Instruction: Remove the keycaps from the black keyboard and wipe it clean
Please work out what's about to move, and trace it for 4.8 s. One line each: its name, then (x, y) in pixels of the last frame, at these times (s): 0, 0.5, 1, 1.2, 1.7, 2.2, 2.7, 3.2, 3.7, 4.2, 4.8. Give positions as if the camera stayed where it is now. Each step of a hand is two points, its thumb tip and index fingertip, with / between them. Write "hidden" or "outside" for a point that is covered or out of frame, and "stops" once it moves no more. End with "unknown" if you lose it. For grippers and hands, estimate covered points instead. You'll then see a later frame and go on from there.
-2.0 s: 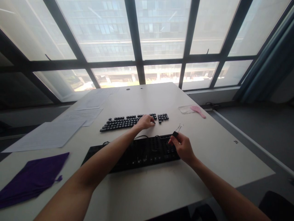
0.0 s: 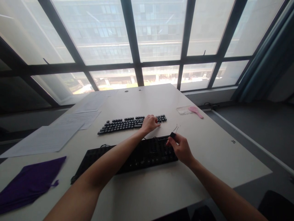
wire keycap puller with black handle: (173, 136) (173, 137) (166, 144) (166, 146) (170, 140) (171, 137) (171, 138) (171, 138) (177, 134) stops
black keycap: hidden hidden hidden hidden (166, 147) (167, 144) (166, 145) (166, 146) (161, 132) (162, 124) (159, 121)
left hand: (160, 125)/(157, 124) (161, 132)/(159, 135) (161, 147)/(165, 148) (166, 155)/(166, 151) (167, 152)/(168, 150) (165, 150)/(169, 147) (165, 149)/(169, 149) (165, 150)/(168, 147) (162, 134)/(163, 132) (163, 125)/(163, 125) (159, 122)/(159, 121)
right hand: (169, 137)/(169, 143) (169, 139)/(170, 144) (165, 149)/(164, 153) (166, 149)/(165, 154) (167, 143)/(167, 147) (167, 140)/(168, 144) (168, 141)/(168, 145) (167, 141)/(167, 145) (173, 135)/(171, 139) stops

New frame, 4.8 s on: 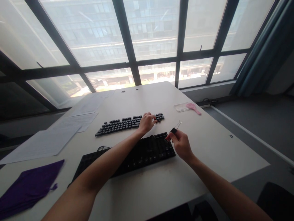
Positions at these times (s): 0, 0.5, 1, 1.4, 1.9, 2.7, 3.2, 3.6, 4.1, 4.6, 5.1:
wire keycap puller with black handle: (173, 131) (173, 131) (173, 131) (173, 131) (173, 131) (173, 131) (174, 131) (170, 137) (168, 140) (168, 144) (171, 138)
left hand: (157, 121)/(156, 120) (156, 122)/(157, 122) (156, 122)/(157, 121) (160, 122)/(160, 121) (160, 122)/(160, 121) (156, 122)/(156, 121) (157, 122)/(157, 119) (169, 157)/(168, 149) (168, 158)/(167, 148) (170, 154)/(167, 150) (169, 148)/(169, 145)
right hand: (170, 133)/(168, 138) (169, 133)/(168, 138) (169, 133)/(168, 138) (169, 133)/(168, 138) (169, 133)/(168, 138) (169, 133)/(168, 139) (170, 133)/(170, 138) (168, 141)/(168, 145) (167, 143)/(167, 146) (168, 146)/(167, 151) (168, 140)/(168, 144)

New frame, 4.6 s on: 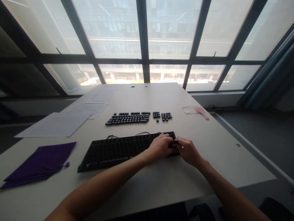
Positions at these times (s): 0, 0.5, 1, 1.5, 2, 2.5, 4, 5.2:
wire keycap puller with black handle: (175, 142) (180, 137) (182, 135) (189, 131) (188, 131) (188, 131) (84, 153) (78, 165)
black keycap: hidden (177, 144) (177, 141) (174, 123) (171, 121) (170, 119) (167, 122) (167, 122)
left hand: (177, 152)/(173, 148) (176, 146)/(177, 143) (176, 144)/(178, 144) (175, 127)/(176, 124) (172, 123)/(172, 122) (171, 120)/(170, 119) (83, 176)/(86, 168) (82, 180)/(83, 171)
right hand: (176, 144)/(174, 148) (176, 138)/(176, 142) (178, 137)/(178, 141) (185, 131)/(182, 137) (185, 131)/(182, 137) (184, 131)/(182, 137) (79, 158)/(83, 164) (75, 169)/(76, 173)

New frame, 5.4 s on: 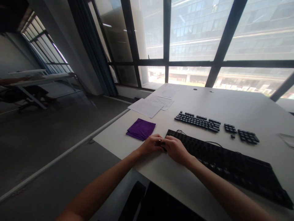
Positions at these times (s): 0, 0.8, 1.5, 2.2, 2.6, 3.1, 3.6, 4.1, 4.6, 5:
wire keycap puller with black handle: (164, 142) (169, 137) (170, 135) (170, 135) (170, 136) (176, 132) (170, 139) (170, 141) (174, 138) (174, 139)
black keycap: hidden (165, 141) (163, 127) (175, 120) stops
left hand: (165, 150)/(165, 144) (163, 145)/(167, 141) (165, 127)/(164, 124) (175, 121)/(175, 119) (174, 121)/(175, 119) (173, 122)/(175, 120) (164, 153)/(168, 146) (169, 155)/(169, 148) (171, 148)/(171, 144) (168, 147)/(171, 140)
right hand: (163, 144)/(161, 146) (166, 139)/(163, 141) (167, 137)/(167, 141) (168, 138)/(168, 143) (167, 138)/(167, 143) (172, 133)/(171, 138) (168, 142)/(171, 147) (169, 144)/(170, 149) (172, 141)/(172, 146) (171, 141)/(169, 144)

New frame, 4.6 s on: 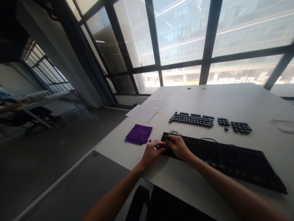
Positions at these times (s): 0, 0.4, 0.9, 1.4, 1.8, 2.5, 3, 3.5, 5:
wire keycap puller with black handle: (168, 139) (168, 139) (170, 135) (170, 135) (171, 134) (173, 133) (171, 135) (173, 133) (171, 134)
black keycap: (166, 146) (165, 143) (165, 142) (166, 143) (167, 142) (168, 141) (167, 142) (163, 128) (173, 121)
left hand: (166, 149)/(166, 145) (164, 148)/(166, 141) (164, 146)/(166, 140) (164, 146)/(167, 144) (166, 145)/(168, 145) (165, 145)/(169, 144) (164, 145)/(169, 143) (164, 129)/(163, 127) (173, 122)/(174, 121)
right hand: (166, 142)/(167, 146) (166, 142)/(164, 144) (168, 137)/(168, 142) (168, 137)/(168, 141) (168, 137)/(168, 139) stops

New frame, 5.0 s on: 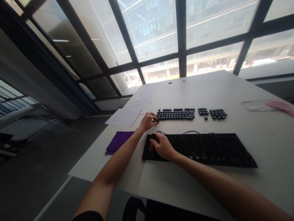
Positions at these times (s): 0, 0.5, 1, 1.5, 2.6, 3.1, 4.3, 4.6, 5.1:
wire keycap puller with black handle: (153, 137) (157, 133) (152, 142) (151, 151) (157, 141) (156, 140) (158, 136) stops
black keycap: hidden hidden hidden hidden (154, 147) (153, 145) (147, 133) (158, 123) (161, 121)
left hand: (157, 122)/(158, 121) (157, 121)/(157, 120) (150, 152)/(153, 150) (147, 152)/(151, 151) (154, 151)/(154, 145) (152, 151)/(153, 143) (148, 135)/(148, 131) (159, 124)/(160, 123) (162, 122)/(162, 121)
right hand: (151, 140)/(152, 143) (153, 136)/(154, 139) (151, 146)/(155, 150) (152, 155)/(150, 157) (154, 144)/(154, 147) (155, 143)/(154, 147) (156, 140)/(156, 142) stops

